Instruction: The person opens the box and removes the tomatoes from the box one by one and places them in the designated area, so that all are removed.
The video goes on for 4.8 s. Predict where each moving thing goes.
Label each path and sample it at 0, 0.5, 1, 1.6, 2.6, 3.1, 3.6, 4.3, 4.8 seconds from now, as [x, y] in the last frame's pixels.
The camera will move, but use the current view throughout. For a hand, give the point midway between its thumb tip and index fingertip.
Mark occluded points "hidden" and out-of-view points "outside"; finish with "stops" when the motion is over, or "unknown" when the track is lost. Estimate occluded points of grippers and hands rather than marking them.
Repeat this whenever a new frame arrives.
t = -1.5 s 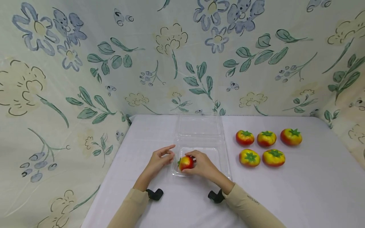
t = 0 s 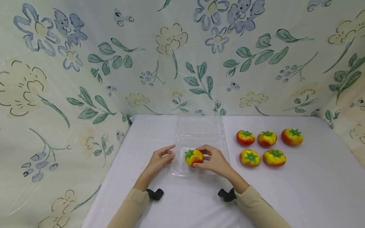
red and yellow tomato: [194, 158] [200, 156] [206, 155] [217, 152] [235, 148] [244, 146] [251, 145] [266, 144] [276, 143]
right hand: [197, 158] [204, 157] [211, 155] [222, 152] [242, 148] [252, 147] [259, 146] [273, 144] [283, 143]

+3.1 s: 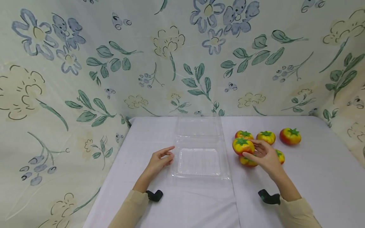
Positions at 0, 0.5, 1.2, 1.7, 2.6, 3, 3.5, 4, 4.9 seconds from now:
red and yellow tomato: [243, 146] [249, 145] [264, 143] [274, 143] [294, 145] [298, 148] [298, 150] [298, 153] [297, 154]
right hand: [251, 147] [257, 145] [272, 144] [281, 143] [302, 146] [305, 148] [306, 151] stops

